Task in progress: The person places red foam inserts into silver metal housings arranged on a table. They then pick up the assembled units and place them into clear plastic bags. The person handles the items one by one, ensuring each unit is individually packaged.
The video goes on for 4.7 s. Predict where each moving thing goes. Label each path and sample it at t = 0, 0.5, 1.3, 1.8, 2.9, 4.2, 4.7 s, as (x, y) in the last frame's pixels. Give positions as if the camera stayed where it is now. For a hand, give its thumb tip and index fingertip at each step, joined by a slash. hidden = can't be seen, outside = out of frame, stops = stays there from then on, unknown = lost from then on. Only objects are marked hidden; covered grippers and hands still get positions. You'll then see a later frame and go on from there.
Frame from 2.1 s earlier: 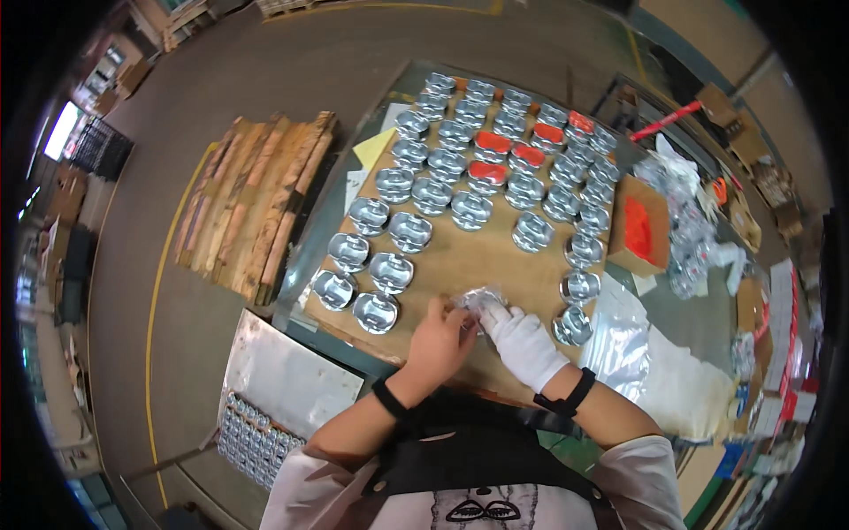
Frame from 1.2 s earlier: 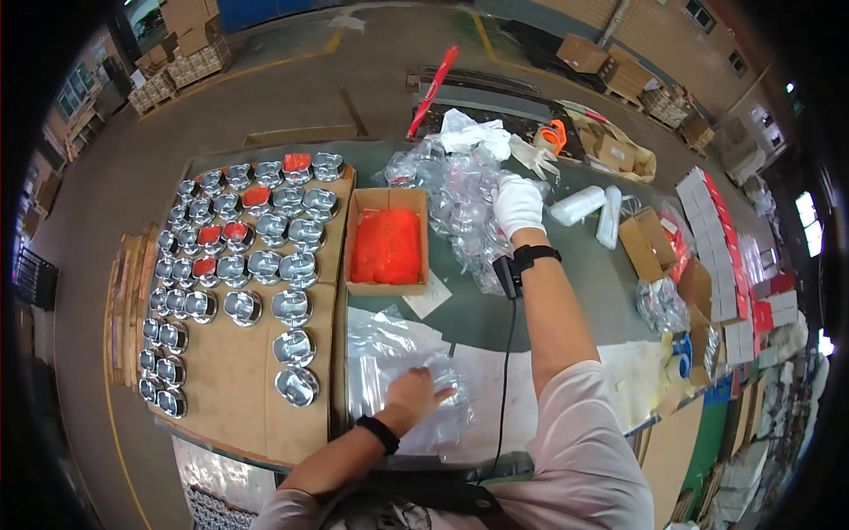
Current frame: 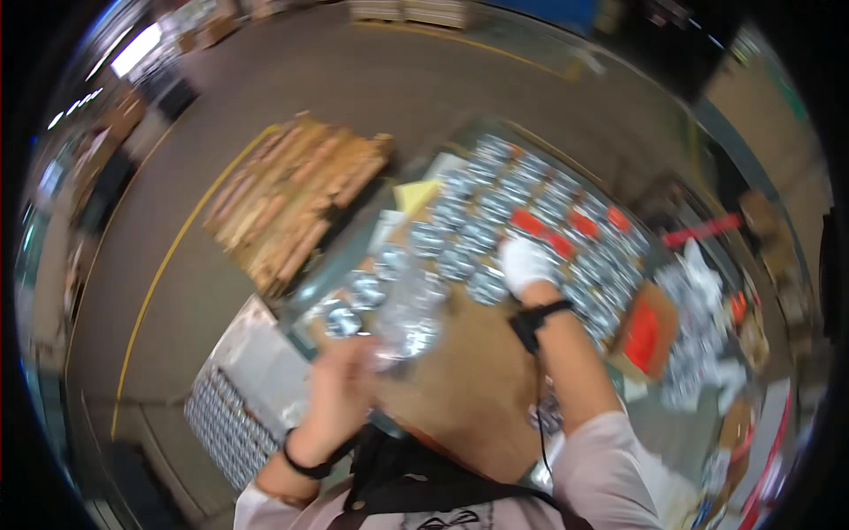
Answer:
silver piston housing with red insert: (515, 249) (507, 348) (481, 388) (466, 388) hidden hidden hidden
silver piston housing with red insert: (557, 249) (557, 249) (557, 249) (557, 249) (557, 249) (534, 316) (478, 379)
clear plastic bag: (409, 315) (490, 361) (481, 382) (473, 384) hidden hidden hidden
clear plastic bag: hidden hidden hidden hidden (587, 458) (485, 385) (480, 374)
left hand: (375, 358)/(380, 346) (490, 363)/(494, 370) (464, 409)/(472, 390) (448, 417)/(451, 393) (589, 450)/(582, 449) (484, 391)/(490, 393) (500, 431)/(516, 411)
right hand: (505, 254)/(511, 256) (511, 367)/(516, 350) (487, 401)/(496, 386) (463, 402)/(462, 393) (665, 389)/(661, 386) (542, 319)/(537, 316) (480, 372)/(474, 376)

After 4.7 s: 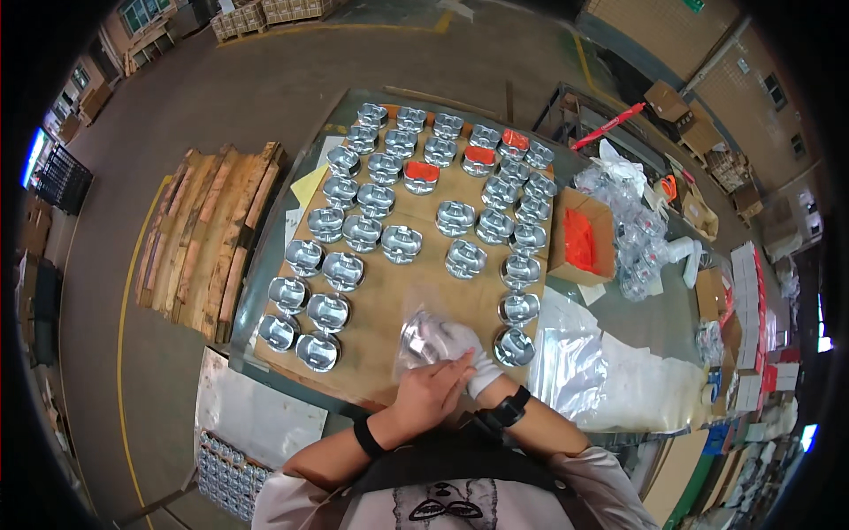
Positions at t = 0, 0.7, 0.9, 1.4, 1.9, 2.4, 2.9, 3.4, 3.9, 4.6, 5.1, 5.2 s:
silver piston housing with red insert: (426, 337) (412, 345) (413, 347) (406, 349) (421, 343) (622, 203) hidden hidden hidden hidden hidden hidden
silver piston housing with red insert: (421, 176) (421, 176) (421, 176) (421, 176) (421, 176) (421, 176) (421, 176) (421, 176) (416, 174) (425, 332) (423, 347) (416, 346)
clear plastic bag: (424, 331) (417, 338) (416, 341) (408, 341) (427, 341) (624, 201) hidden hidden hidden hidden hidden hidden
clear plastic bag: hidden hidden hidden hidden hidden (566, 364) (584, 355) (482, 301) (393, 313) (425, 332) (424, 343) (418, 340)
left hand: (467, 377)/(472, 352) (412, 367)/(409, 354) (413, 376)/(407, 359) (419, 382)/(406, 362) (415, 355)/(406, 337) (581, 371)/(566, 370) (581, 364)/(576, 363) (420, 320)/(430, 312) (411, 339)/(411, 332) (454, 352)/(463, 341) (417, 369)/(413, 361) (417, 370)/(413, 358)
right hand: (425, 329)/(422, 336) (439, 368)/(424, 351) (441, 365)/(429, 342) (432, 360)/(426, 353) (436, 345)/(436, 342) (618, 202)/(616, 201) (608, 352)/(602, 348) (544, 278)/(534, 280) (414, 177)/(425, 178) (429, 324)/(423, 329) (434, 357)/(432, 344) (442, 363)/(431, 348)

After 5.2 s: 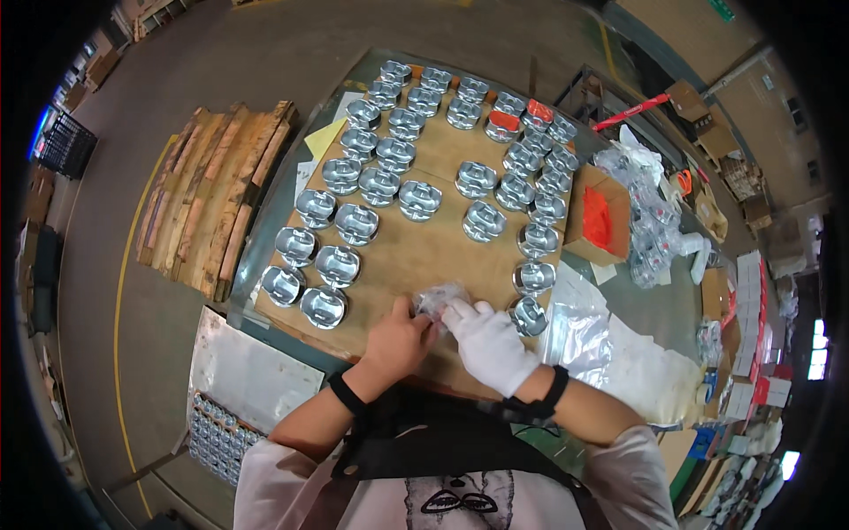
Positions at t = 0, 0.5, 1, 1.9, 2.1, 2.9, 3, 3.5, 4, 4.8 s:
silver piston housing with red insert: (436, 307) (513, 326) (644, 208) hidden hidden hidden hidden hidden hidden hidden
silver piston housing with red insert: (503, 126) (503, 126) (503, 126) (503, 126) (503, 126) (456, 306) (451, 322) (453, 319) (442, 312) (701, 219)
clear plastic bag: (439, 302) (516, 324) (645, 206) hidden hidden hidden hidden hidden hidden hidden
clear plastic bag: hidden hidden (574, 349) (598, 273) (415, 223) (420, 290) (421, 287) (448, 310) (441, 307) (698, 217)
left hand: (433, 333)/(430, 321) (476, 314)/(480, 295) (589, 364)/(570, 348) (554, 295)/(555, 288) (369, 267)/(374, 261) (438, 296)/(443, 292) (442, 304)/(441, 287) (419, 288)/(434, 289) (435, 352)/(428, 328) (593, 353)/(581, 348)
right hand: (461, 328)/(452, 311) (539, 337)/(529, 327) (641, 209)/(639, 209) (596, 297)/(592, 302) (548, 146)/(543, 150) (465, 322)/(468, 305) (454, 339)/(458, 323) (462, 323)/(466, 307) (457, 338)/(452, 327) (699, 221)/(701, 217)

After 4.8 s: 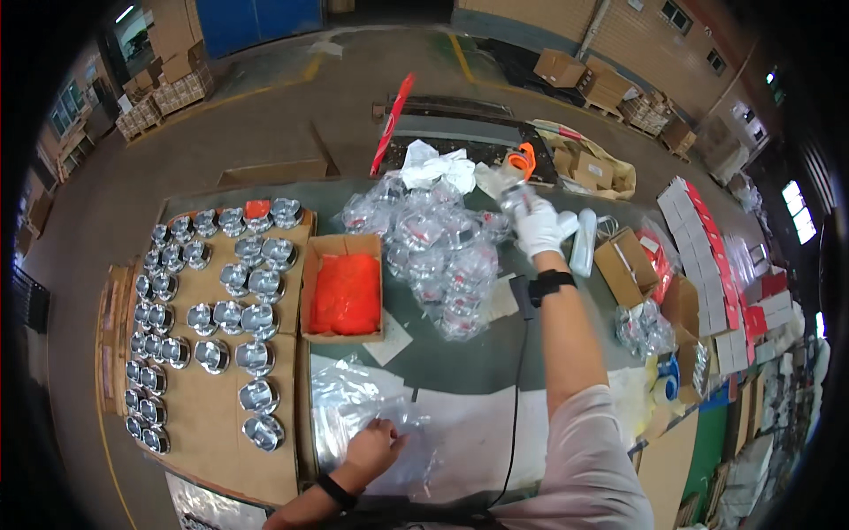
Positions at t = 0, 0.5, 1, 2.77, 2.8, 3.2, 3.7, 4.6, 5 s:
silver piston housing with red insert: (259, 213) (259, 213) (259, 213) (197, 433) (195, 438) (225, 441) (208, 459) (520, 251) hidden
clear plastic bag: (395, 431) (395, 447) (310, 419) (183, 429) (181, 433) (214, 436) (204, 459) (514, 255) hidden
left hand: (406, 438)/(390, 436) (392, 441)/(388, 442) (300, 448)/(309, 436) (172, 436)/(186, 434) (163, 429)/(178, 427) (221, 459)/(218, 457) (181, 457)/(189, 448) (320, 478)/(314, 481) (290, 406)/(238, 404)
right hand: (519, 203)/(524, 194) (453, 315)/(454, 310) (290, 439)/(290, 434) (188, 466)/(187, 442) (189, 477)/(185, 448) (217, 462)/(207, 451) (212, 464)/(218, 460) (513, 267)/(517, 250) (535, 307)/(540, 290)

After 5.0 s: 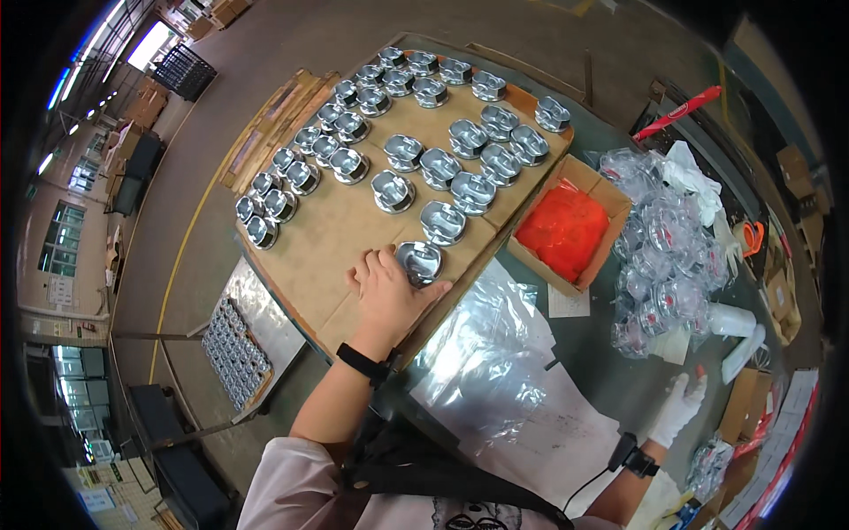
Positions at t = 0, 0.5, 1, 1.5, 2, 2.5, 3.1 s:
silver piston housing: (442, 221) (475, 312) (411, 249) (405, 252) (409, 257) stops
clear plastic bag: hidden hidden hidden (502, 308) (502, 308) (498, 307) (618, 332)
left hand: (442, 288)/(390, 249) (479, 350)/(470, 296) (426, 271)/(390, 235) (418, 276)/(384, 243) (409, 267)/(381, 236) (465, 426)/(491, 390) (460, 426)/(477, 388)
right hand: (684, 375)/(697, 365) (666, 407)/(678, 395) (651, 428)/(661, 417) (648, 426)/(656, 415) (625, 421)/(629, 411) (520, 295)/(529, 291) (663, 359)/(661, 361)

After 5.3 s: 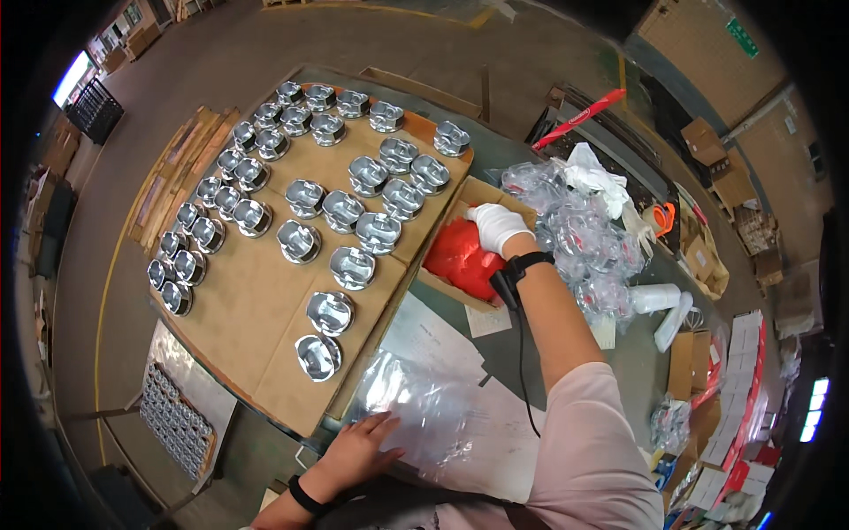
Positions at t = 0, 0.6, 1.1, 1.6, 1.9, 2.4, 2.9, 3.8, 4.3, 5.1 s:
bunch of red inserts: (471, 238) (510, 219) (484, 236) (491, 241) (483, 254) (265, 400) (251, 351) (227, 287) (269, 294) (290, 245)
red insert: hidden hidden hidden hidden hidden (377, 373) (312, 352) stops
left hand: (402, 455)/(396, 421) (464, 220)/(500, 237) (447, 212)/(484, 209) (471, 218)/(498, 217) (489, 246)/(498, 235) (272, 397)/(287, 374) (257, 350)/(270, 337) (231, 277)/(249, 270) (275, 283)/(293, 274) (289, 231)/(309, 231)
right hand: (483, 233)/(469, 219) (517, 215)/(523, 201) (487, 263)/(498, 229) (539, 239)/(539, 214) (534, 262)/(548, 234) (399, 379)/(401, 371) (282, 383)/(299, 369) (313, 306)/(330, 290) (316, 293)/(326, 287) (347, 258)/(355, 251)

